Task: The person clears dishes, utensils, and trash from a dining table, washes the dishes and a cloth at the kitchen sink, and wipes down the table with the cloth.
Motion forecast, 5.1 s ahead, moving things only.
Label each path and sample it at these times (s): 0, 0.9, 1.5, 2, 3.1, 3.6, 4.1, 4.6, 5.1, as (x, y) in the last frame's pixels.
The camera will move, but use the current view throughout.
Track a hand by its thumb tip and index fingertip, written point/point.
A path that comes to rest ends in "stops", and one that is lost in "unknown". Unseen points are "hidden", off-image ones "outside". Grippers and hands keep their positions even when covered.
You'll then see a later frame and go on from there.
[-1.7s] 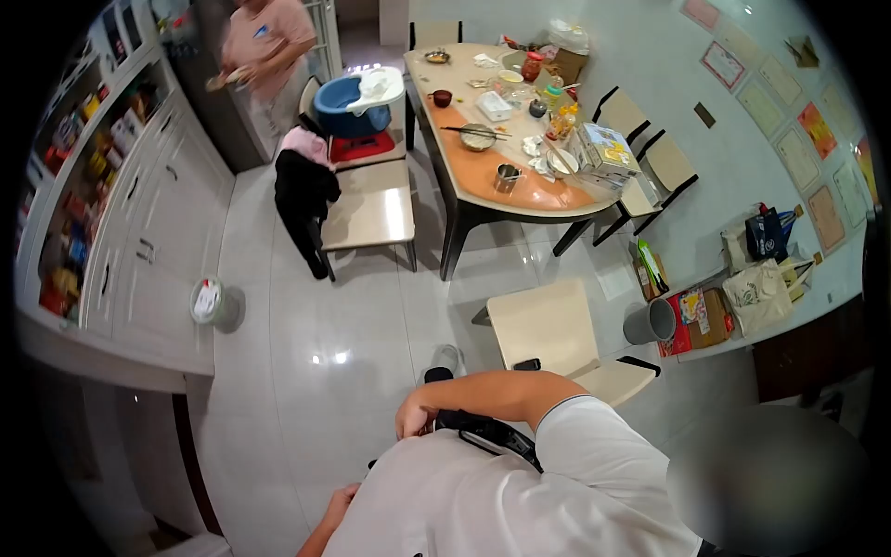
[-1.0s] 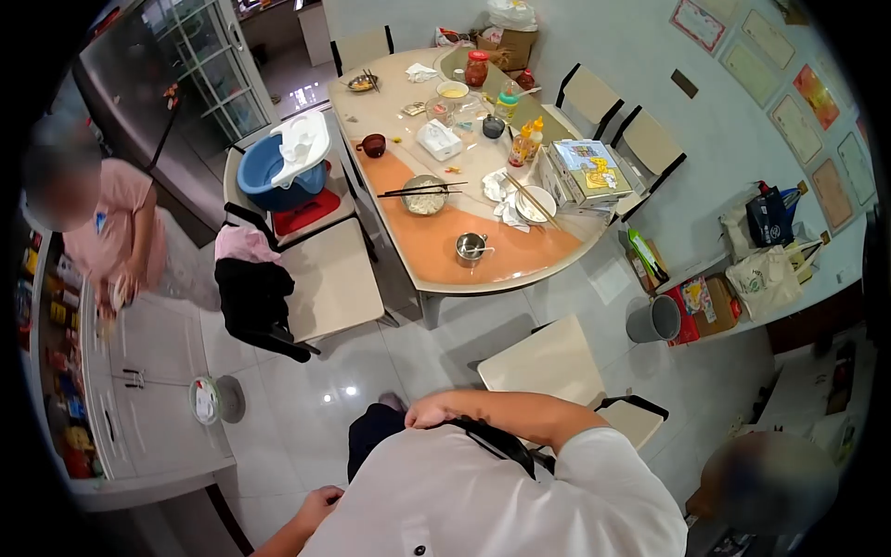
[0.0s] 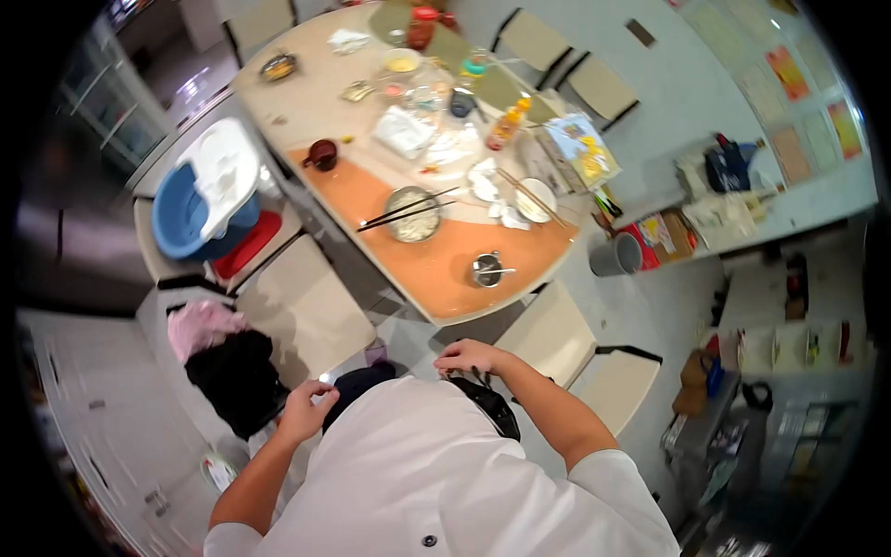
pair of wooden chopsticks: (536, 201) (536, 201) (536, 201) (536, 201) (524, 195) (520, 184) (560, 199) (585, 219) (568, 221)
pair of black chopsticks: (408, 209) (408, 209) (408, 209) (408, 209) (416, 211) (494, 214) (558, 195) (585, 217) (569, 218)
crumpled white tissues: (490, 191) (490, 191) (490, 191) (490, 191) (490, 191) (490, 191) (490, 191) (489, 203) (442, 171)
left hand: (334, 394)/(333, 392) (387, 376)/(392, 376) (313, 418)/(315, 408) (328, 420)/(327, 413) (374, 230)/(375, 207) (508, 230)/(509, 239) (490, 199)/(477, 185) (484, 212)/(484, 204) (435, 179)/(436, 174)
right hand: (437, 364)/(441, 370) (481, 389)/(474, 399) (401, 350)/(394, 341) (342, 399)/(348, 396) (543, 218)/(546, 215) (524, 192)/(526, 206) (553, 210)/(553, 215) (567, 222)/(569, 227) (558, 221)/(560, 225)

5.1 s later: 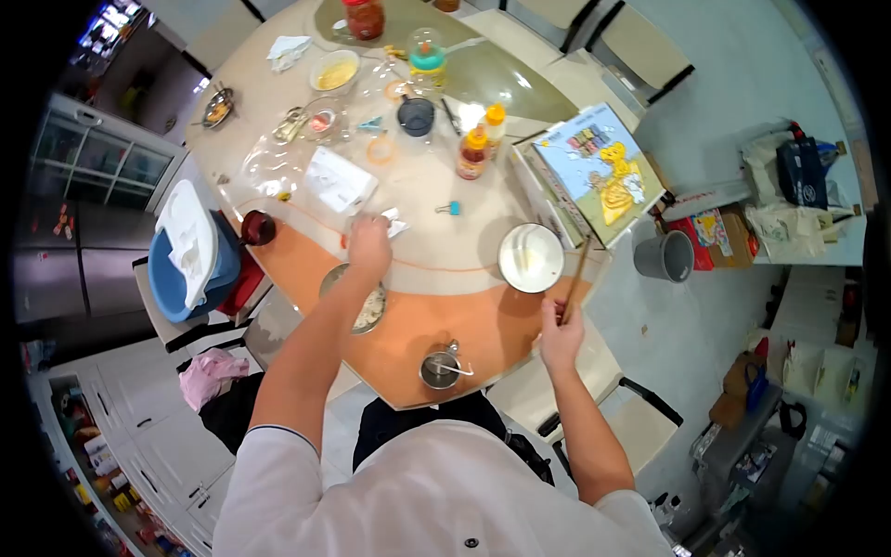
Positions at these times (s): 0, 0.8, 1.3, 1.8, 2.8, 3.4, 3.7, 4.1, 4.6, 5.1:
white bowl: (532, 258) (488, 263) (429, 257) (405, 253) (405, 253) (405, 253) (405, 252) (396, 243) stops
pair of wooden chopsticks: (575, 281) (524, 251) (458, 240) (465, 227) (476, 207) (468, 213) (437, 222) (425, 212) (422, 220) (492, 221)
pair of black chopsticks: (575, 281) (526, 250) (467, 241) (471, 227) (480, 206) (485, 217) (454, 226) (436, 213) (431, 219) (500, 222)
crumpled white tissues: (393, 223) (390, 248) stops
left hand: (384, 236)/(386, 226) (437, 254)/(436, 240) (284, 196)/(283, 192) (334, 230)/(331, 228) (232, 204)/(233, 204) (221, 181)/(221, 179) (235, 175)/(237, 171) (367, 202)/(367, 197) (384, 145)/(386, 142) (390, 183)/(386, 174)
right hand: (547, 301)/(553, 303) (502, 291)/(503, 280) (451, 279)/(456, 264) (452, 259)/(460, 250) (482, 239)/(494, 239) (464, 252)/(471, 247) (433, 267)/(446, 260) (418, 257)/(427, 256) (413, 259)/(423, 254) (481, 252)/(479, 251)

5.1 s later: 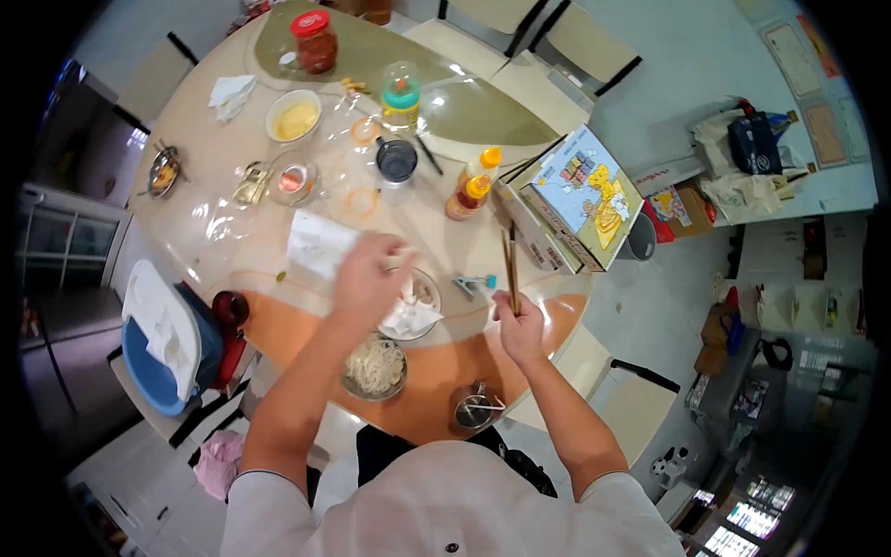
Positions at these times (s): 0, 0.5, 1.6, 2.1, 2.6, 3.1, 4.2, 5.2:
metal bowl of noodles: (373, 366) (373, 366) (373, 366) (373, 366) (373, 366) (373, 366) (373, 366) (346, 444)
pair of wooden chopsticks: (511, 273) (563, 268) (453, 384) (441, 375) (454, 387) (481, 390) (447, 406) (460, 430)
pair of black chopsticks: (514, 270) (563, 268) (453, 384) (441, 375) (454, 387) (479, 387) (444, 407) (457, 427)
dark red cup: (230, 309) (230, 309) (391, 431) (432, 431) (437, 417) (450, 415) (464, 422) (457, 452)
steel mug: (473, 408) (473, 408) (473, 408) (473, 408) (473, 408) hidden (449, 424) (438, 454)
white straw: (483, 408) (483, 408) (483, 408) (483, 408) (467, 417) (463, 421) (452, 397) (463, 417)
left hand: (410, 257)/(401, 246) (203, 337)/(199, 345) (389, 443)/(383, 424) (418, 431)/(426, 418) (421, 421)/(428, 408) (440, 429)/(405, 405) (478, 435)/(441, 412) (343, 472)/(332, 452)
right hand: (498, 300)/(494, 298) (533, 298)/(521, 306) (482, 407)/(485, 396) (465, 403)/(472, 397) (469, 427)/(474, 419) (486, 434)/(490, 433) (475, 424)/(475, 418) (471, 458)/(468, 452)

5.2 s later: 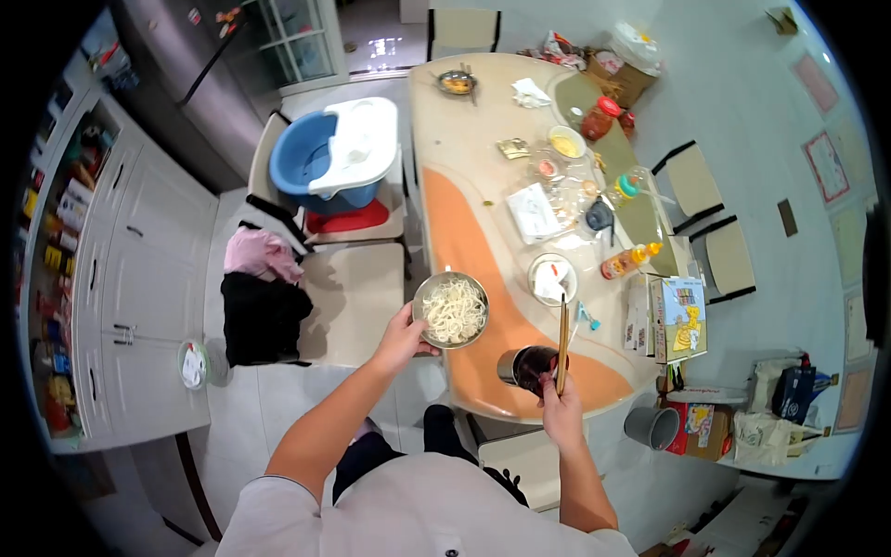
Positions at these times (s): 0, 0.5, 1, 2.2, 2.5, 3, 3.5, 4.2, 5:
metal bowl of noodles: (451, 311) (181, 351) (117, 270) (282, 7) outside outside outside outside outside
pair of wooden chopsticks: (562, 347) (187, 320) (140, 209) outside outside outside outside stops
pair of black chopsticks: (562, 343) (253, 303) (180, 209) outside outside outside outside outside outside
dark red cup: (539, 368) (253, 336) (178, 237) (324, 5) outside outside outside outside outside
steel mug: (514, 368) (200, 352) (141, 236) outside outside outside outside stops
white straw: (572, 338) (245, 293) (177, 202) outside outside outside outside stops
left hand: (426, 323)/(431, 307) (178, 366)/(185, 351) (114, 286)/(119, 281) (273, 16)/(278, 16) outside outside outside outside outside
right hand: (546, 377)/(544, 375) (252, 344)/(253, 347) (173, 238)/(175, 243) (322, 4)/(321, 8) outside outside outside outside outside

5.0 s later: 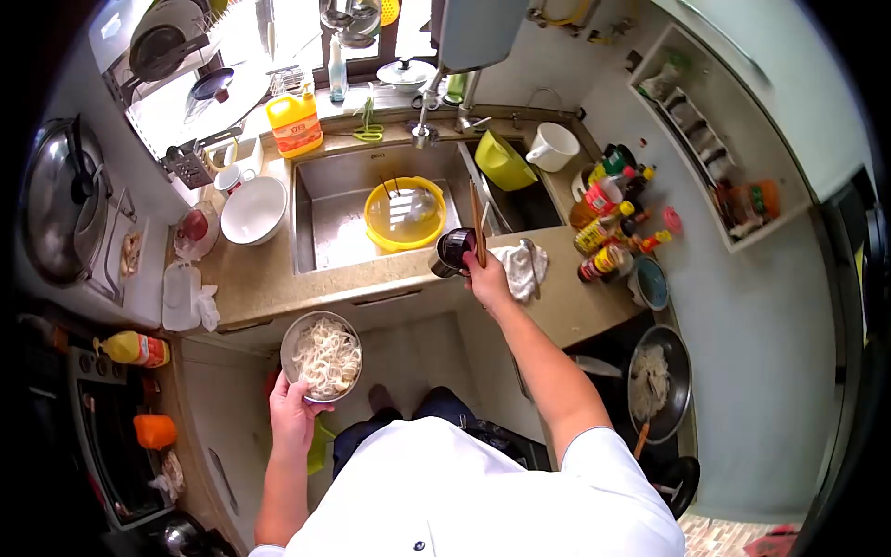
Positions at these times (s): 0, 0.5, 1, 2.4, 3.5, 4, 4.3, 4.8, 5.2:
metal bowl of noodles: (322, 356) (304, 266) (294, 249) (333, 227) (578, 299) (578, 299) (578, 299) (578, 299) hidden
pair of wooden chopsticks: (477, 226) (392, 195) (386, 191) (390, 211) (390, 211) (390, 211) (390, 211) hidden hidden
pair of black chopsticks: (476, 224) (392, 187) (383, 181) hidden hidden hidden hidden hidden hidden
dark red cup: (459, 248) (398, 207) (379, 210) (379, 210) (379, 210) (379, 210) (379, 210) hidden hidden
steel mug: (443, 262) (418, 243) (400, 230) (411, 229) (411, 229) (411, 229) (411, 229) hidden hidden
white straw: (484, 219) (422, 202) (382, 192) (521, 236) (518, 421) (343, 390) (300, 387) hidden hidden
left hand: (304, 379)/(307, 360) (292, 295)/(292, 286) (283, 274)/(284, 268) (316, 252)/(319, 245) (548, 318)/(540, 327) (338, 408)/(342, 409) (297, 393)/(294, 393) (389, 437)/(385, 428) outside
right hand: (467, 250)/(466, 260) (400, 205)/(405, 208) (391, 198)/(397, 202) (536, 252)/(537, 248) (539, 440)/(541, 433) (477, 442)/(488, 428) (488, 472)/(492, 468) outside outside

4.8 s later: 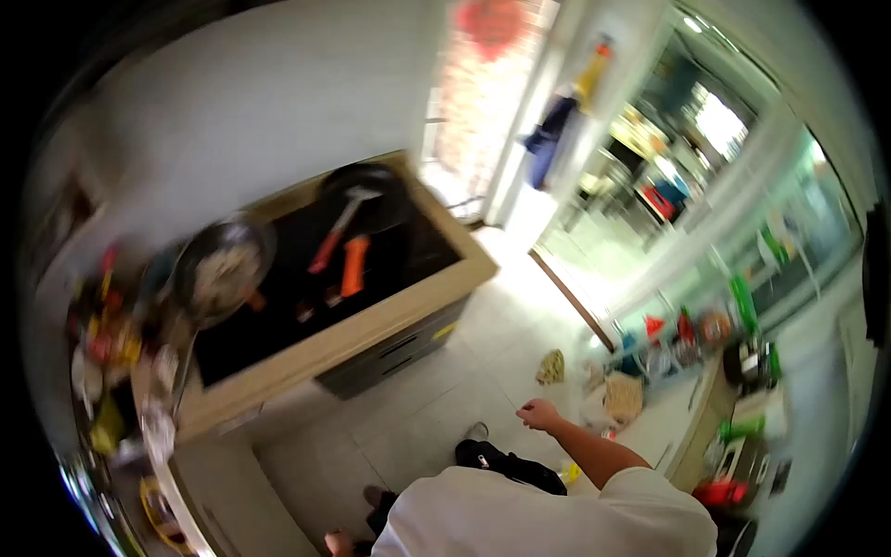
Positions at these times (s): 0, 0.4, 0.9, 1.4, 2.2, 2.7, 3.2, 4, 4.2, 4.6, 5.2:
folded white tissue: hidden hidden (619, 125) (619, 125) (619, 125) (620, 125) (623, 131) (623, 125) (622, 124) (634, 118) (644, 121)
left hand: (346, 521)/(343, 523) (568, 290)/(566, 291) (608, 178)/(607, 180) (649, 162)/(649, 163) (642, 139)/(640, 141) (627, 127)/(620, 122) (626, 129)/(623, 125) (625, 121)/(624, 124) (623, 120)/(623, 123) (635, 113)/(638, 115) (650, 120)/(647, 121)
right hand: (514, 414)/(518, 412) (614, 310)/(608, 311) (656, 207)/(656, 208) (669, 174)/(669, 175) (681, 161)/(681, 163) (661, 136)/(660, 137) (645, 125)/(644, 126) (613, 116)/(613, 116) (615, 114)/(615, 114) (640, 114)/(639, 112) (659, 131)/(660, 131)

